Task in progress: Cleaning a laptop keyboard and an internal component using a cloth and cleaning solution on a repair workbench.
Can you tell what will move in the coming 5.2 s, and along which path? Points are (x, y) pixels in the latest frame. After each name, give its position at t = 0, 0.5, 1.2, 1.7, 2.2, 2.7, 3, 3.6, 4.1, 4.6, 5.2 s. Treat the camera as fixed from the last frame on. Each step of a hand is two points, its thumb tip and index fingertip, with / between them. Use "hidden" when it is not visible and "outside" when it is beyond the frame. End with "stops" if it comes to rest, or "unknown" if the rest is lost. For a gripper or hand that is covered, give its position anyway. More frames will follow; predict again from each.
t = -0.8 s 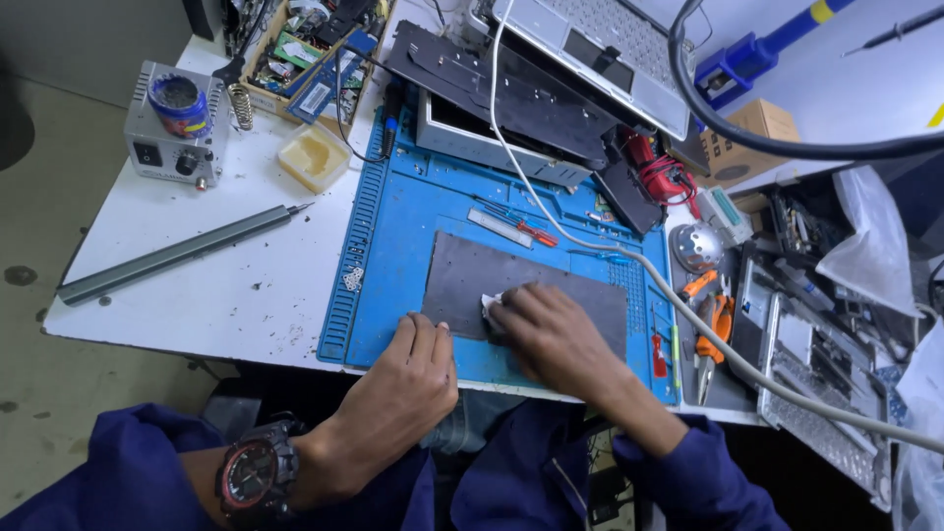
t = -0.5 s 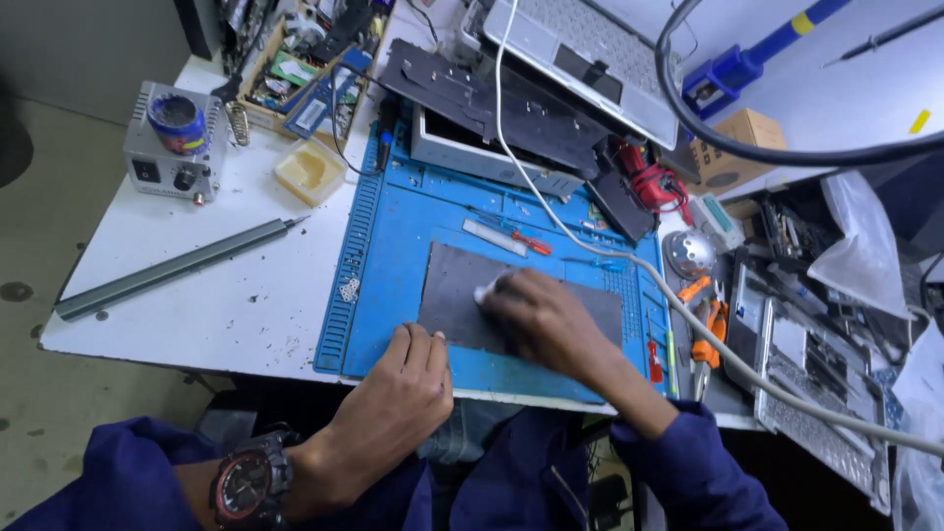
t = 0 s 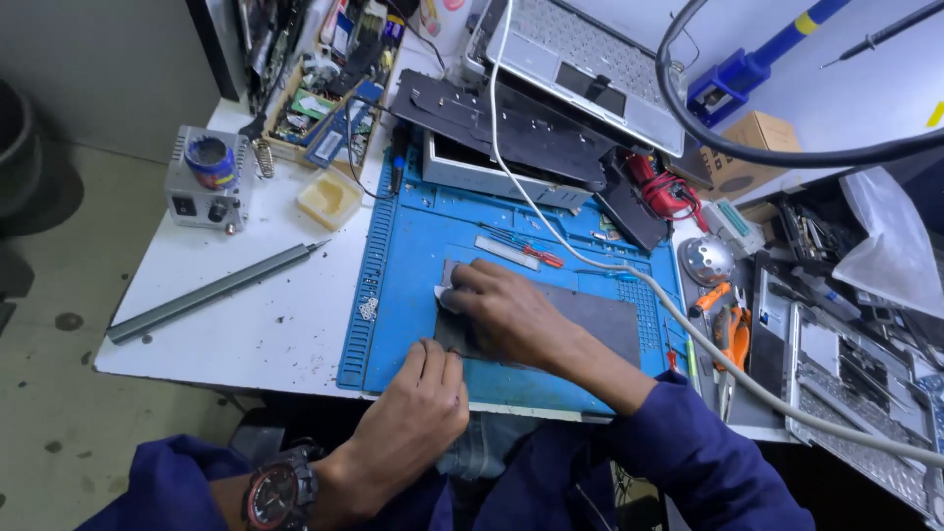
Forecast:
small crumpled white cloth: (444, 295) (450, 334) (549, 322) (565, 302) (584, 306) (599, 344) (623, 308) (613, 359) (579, 368) (585, 357) (507, 360)
left hand: (451, 385)/(447, 364) (446, 379)/(445, 356) (490, 427)/(467, 344) (482, 370)/(478, 350) (480, 363)/(481, 333) (471, 365)/(477, 338) (471, 364)/(477, 340) (465, 362)/(478, 337) (473, 362)/(479, 339) (474, 359)/(478, 336) (521, 429)/(478, 354)
right hand: (477, 301)/(450, 293) (470, 358)/(449, 345) (583, 352)/(545, 320) (586, 324)/(562, 310) (597, 325)/(574, 302) (630, 376)/(597, 337) (647, 336)/(627, 307) (641, 382)/(612, 345) (608, 391)/(585, 364) (594, 376)/(580, 343) (537, 372)/(514, 357)

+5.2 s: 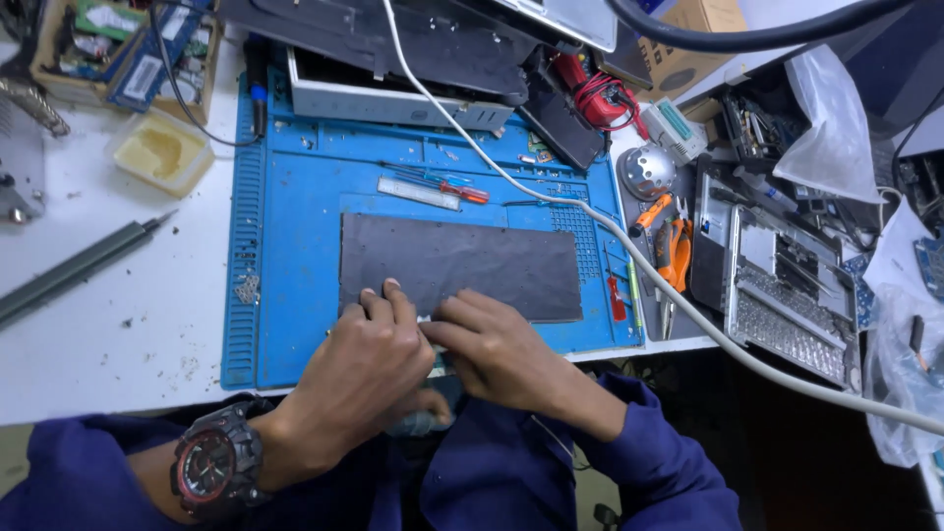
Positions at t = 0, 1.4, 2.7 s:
small crumpled white cloth: (426, 322) (512, 414) (708, 109)
left hand: (452, 393)/(395, 318) (505, 445)/(529, 400) (451, 423)/(482, 387)
right hand: (459, 331)/(431, 320) (515, 424)/(527, 416) (733, 209)/(746, 183)

